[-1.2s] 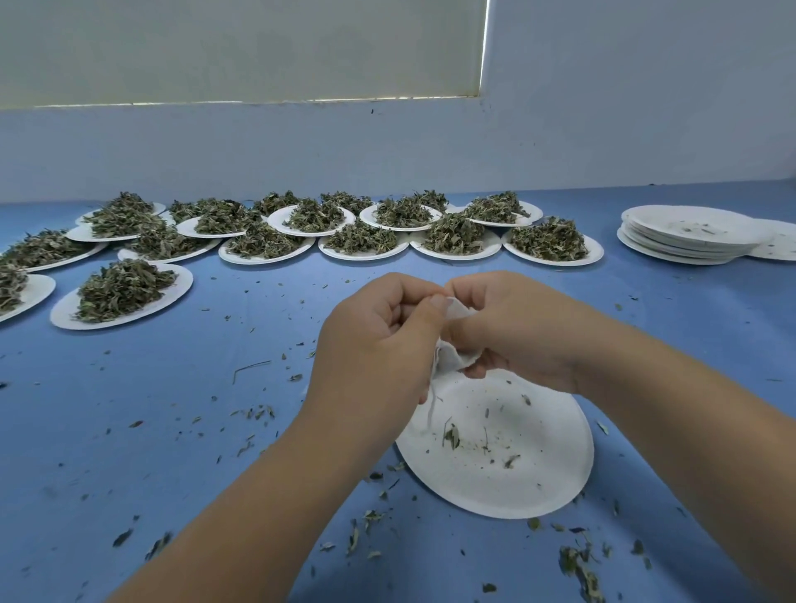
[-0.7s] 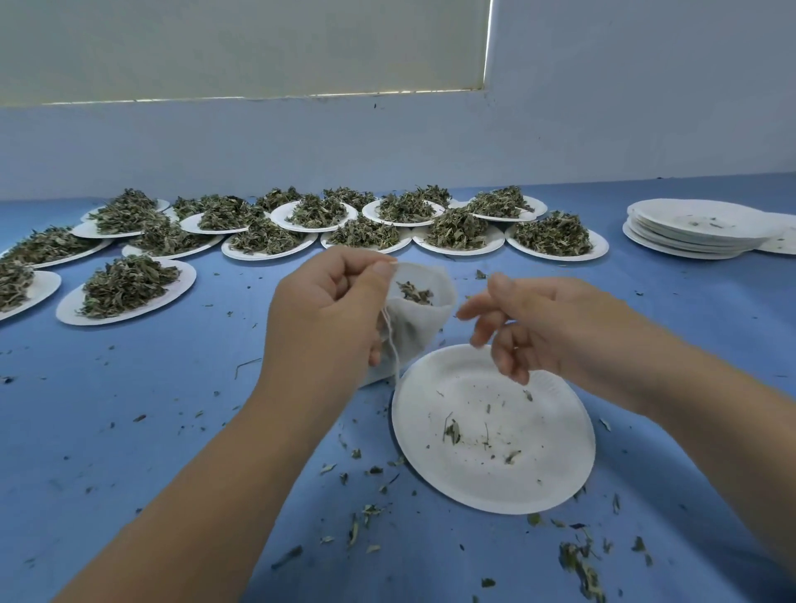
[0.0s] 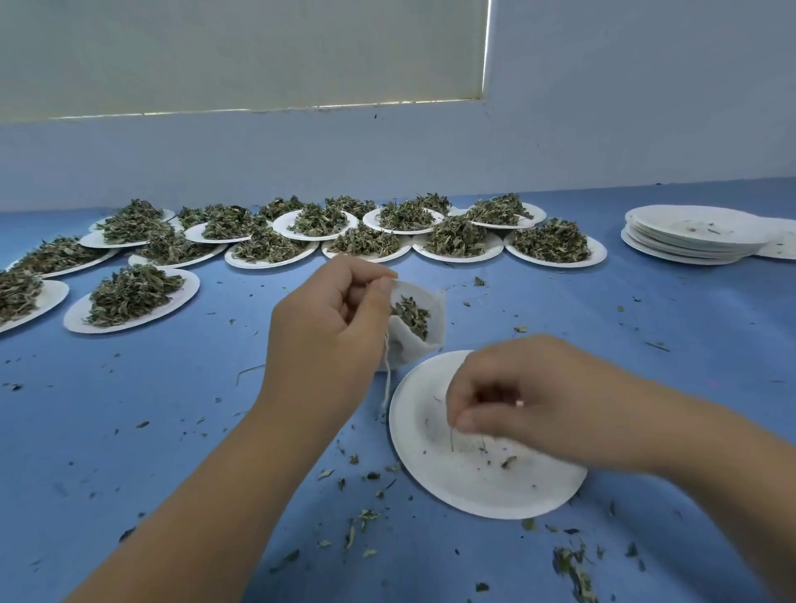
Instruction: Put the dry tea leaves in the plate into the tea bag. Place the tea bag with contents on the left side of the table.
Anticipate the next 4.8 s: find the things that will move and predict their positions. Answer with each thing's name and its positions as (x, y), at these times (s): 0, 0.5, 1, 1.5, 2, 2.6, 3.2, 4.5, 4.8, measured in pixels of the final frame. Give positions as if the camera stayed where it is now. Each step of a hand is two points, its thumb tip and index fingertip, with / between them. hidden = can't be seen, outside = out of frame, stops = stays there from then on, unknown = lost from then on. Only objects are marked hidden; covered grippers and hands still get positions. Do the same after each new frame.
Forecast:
white drawstring tea bag: (408, 329) (419, 343) (418, 326) (410, 338) (431, 373) (361, 399) (81, 370) outside outside
pinch of dry tea leaves: (432, 371) (420, 320) hidden hidden hidden hidden hidden hidden hidden
left hand: (383, 277)/(400, 284) (400, 282)/(416, 292) (397, 278)/(413, 287) (397, 278)/(415, 291) (416, 307)/(444, 319) (343, 325)/(367, 341) (16, 303)/(22, 275) outside outside
right hand: (447, 418)/(448, 430) (423, 312)/(418, 291) (396, 324)/(389, 310) (401, 306)/(396, 316) (409, 353)/(411, 343) (342, 347)/(362, 365) (93, 418)/(73, 375) outside outside

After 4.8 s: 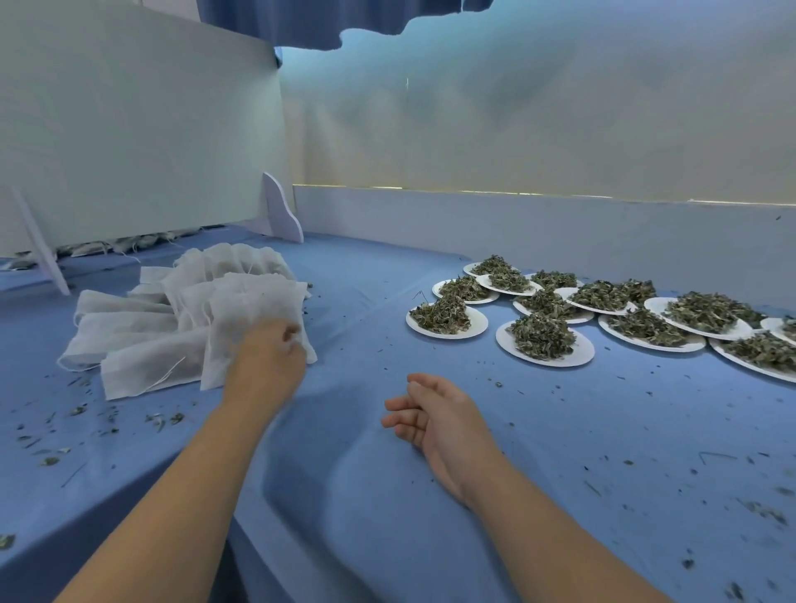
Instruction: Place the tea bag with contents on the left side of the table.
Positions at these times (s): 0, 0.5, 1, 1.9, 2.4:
left hand: (291, 342)/(299, 329) (623, 370)/(667, 382) outside outside outside
right hand: (407, 387)/(403, 378) (684, 375)/(663, 364) outside outside outside

